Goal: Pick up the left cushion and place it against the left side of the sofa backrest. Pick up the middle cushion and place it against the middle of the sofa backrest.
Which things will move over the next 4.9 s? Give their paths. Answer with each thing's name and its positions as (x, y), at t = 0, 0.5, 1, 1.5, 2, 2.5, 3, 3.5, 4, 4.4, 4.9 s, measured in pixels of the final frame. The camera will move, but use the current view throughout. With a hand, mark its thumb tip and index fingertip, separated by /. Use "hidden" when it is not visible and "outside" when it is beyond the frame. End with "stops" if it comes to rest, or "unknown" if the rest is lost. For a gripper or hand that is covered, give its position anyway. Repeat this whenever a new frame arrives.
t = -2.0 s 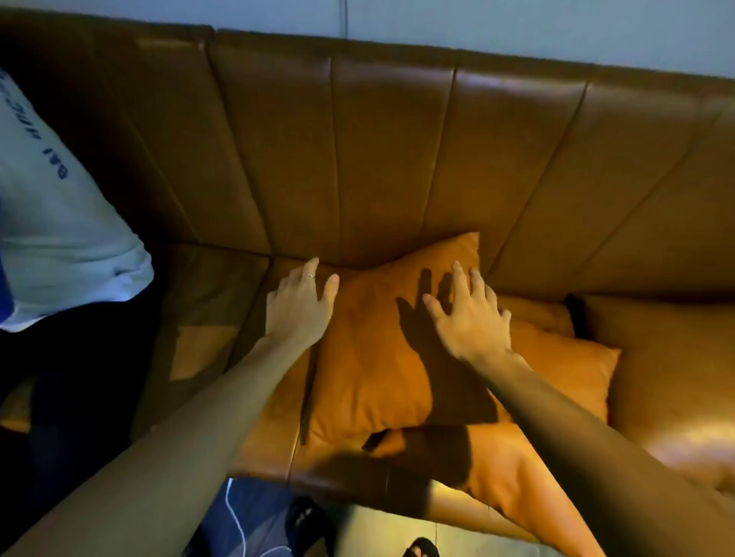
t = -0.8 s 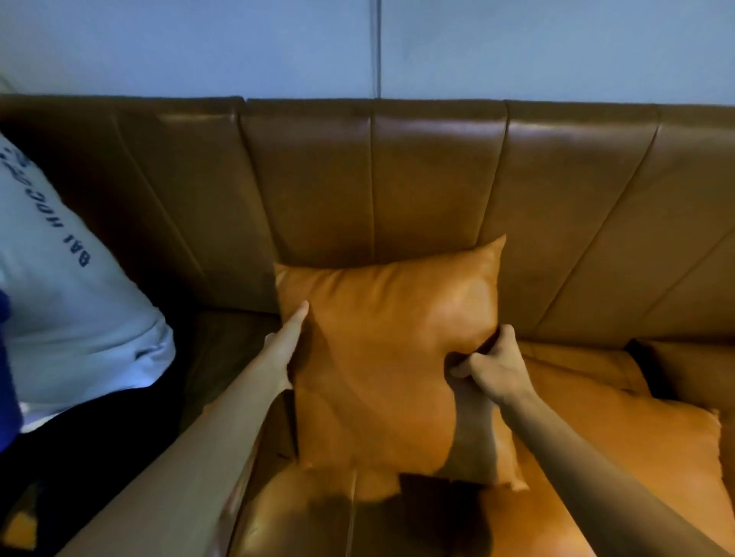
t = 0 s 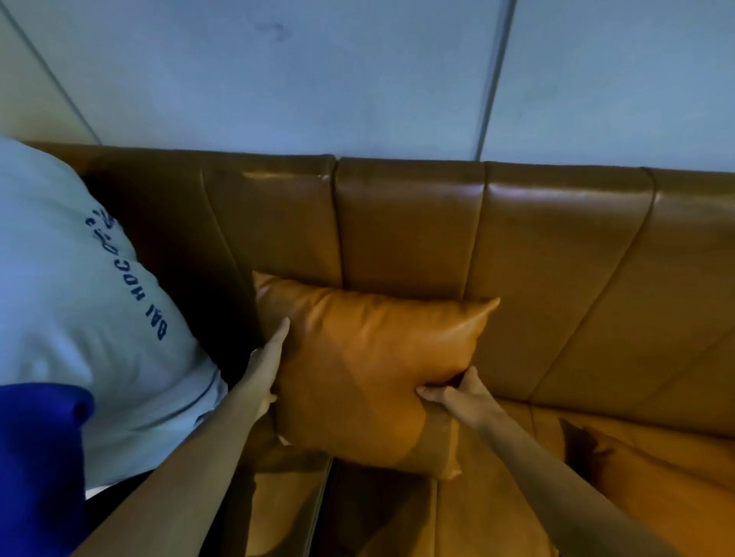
tan leather cushion: (367, 377) (348, 374) (347, 374) (352, 374) (363, 381) stops
tan leather cushion: (672, 500) (672, 500) (672, 500) (672, 500) (672, 500) (672, 500) outside (671, 491) (656, 407) (657, 404) (648, 407)
left hand: (288, 311)/(269, 332) (265, 311)/(246, 331) (265, 312)/(243, 328) (298, 317)/(271, 309) (551, 388)/(534, 366) (733, 523)/(666, 470) (696, 495)/(602, 468) (679, 402)/(590, 399) (695, 361)/(588, 343) (714, 364)/(593, 336) (706, 365)/(597, 344)
right hand: (415, 382)/(450, 357) (387, 376)/(424, 351) (389, 374)/(429, 351) (412, 377)/(440, 357) (636, 437)/(624, 408) outside outside outside outside outside outside

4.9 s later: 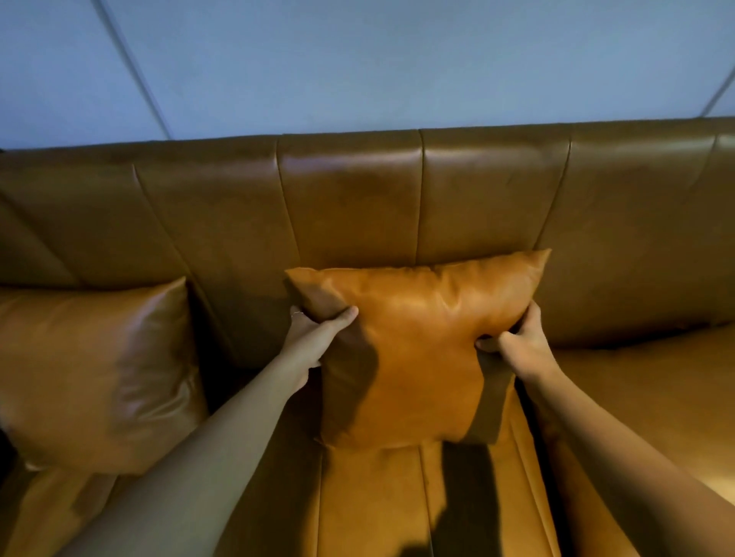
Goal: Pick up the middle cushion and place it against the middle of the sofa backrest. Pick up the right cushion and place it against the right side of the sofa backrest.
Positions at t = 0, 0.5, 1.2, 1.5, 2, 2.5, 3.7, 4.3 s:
tan leather cushion: (416, 350) (413, 360) (384, 353) stops
tan leather cushion: (660, 425) (660, 425) (660, 425) (660, 425) (706, 465) (670, 462) (692, 410) outside
left hand: (355, 302)/(307, 301) (388, 286)/(356, 274) outside/(729, 305) outside/(685, 354) (679, 381)/(600, 372) (601, 357)/(566, 379) (671, 291)/(620, 294) outside/(703, 288)
right hand: (480, 341)/(519, 297) (496, 302)/(505, 277) outside outside outside outside outside outside

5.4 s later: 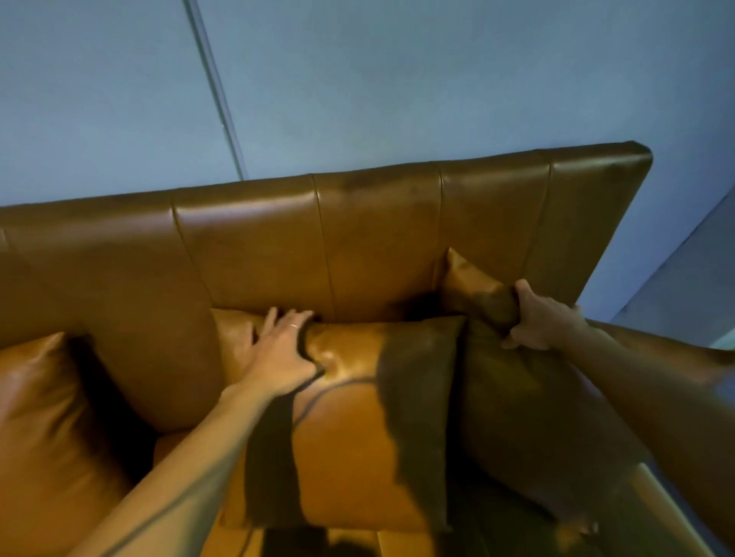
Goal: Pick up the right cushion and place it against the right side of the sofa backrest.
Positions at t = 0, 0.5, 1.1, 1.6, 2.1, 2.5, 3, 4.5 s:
tan leather cushion: (342, 419) (332, 417) (277, 393) (310, 387) (320, 383) (319, 384) (305, 388) (305, 388)
tan leather cushion: (563, 396) (539, 362) (514, 352) (531, 353) (529, 344) (524, 347) (533, 352) (562, 334)
left hand: (328, 365)/(314, 308) (339, 375)/(334, 316) (292, 371)/(283, 301) (326, 350)/(320, 295) (340, 347)/(329, 293) (357, 336)/(345, 276) (480, 300)/(462, 248) (558, 305)/(533, 261)
right hand: (500, 342)/(507, 289) (497, 303)/(483, 267) (454, 317)/(446, 261) (482, 297)/(456, 263) (487, 332)/(471, 264) (489, 326)/(482, 261) (582, 308)/(597, 278) (642, 257)/(658, 256)

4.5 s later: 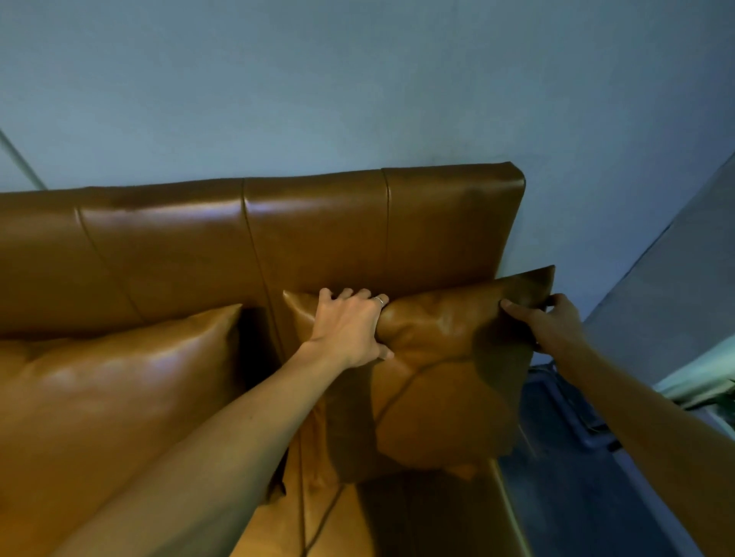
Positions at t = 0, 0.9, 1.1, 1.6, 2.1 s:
tan leather cushion: (121, 425) (133, 423) (136, 424) (114, 424) (93, 431)
left hand: (397, 351)/(385, 296) (113, 401)/(131, 308) (43, 432)/(72, 331) (13, 401)/(49, 330) outside/(23, 336)
right hand: (501, 300)/(532, 298) (234, 340)/(240, 282) (156, 373)/(180, 301) (124, 372)/(159, 321) (92, 369)/(125, 324)

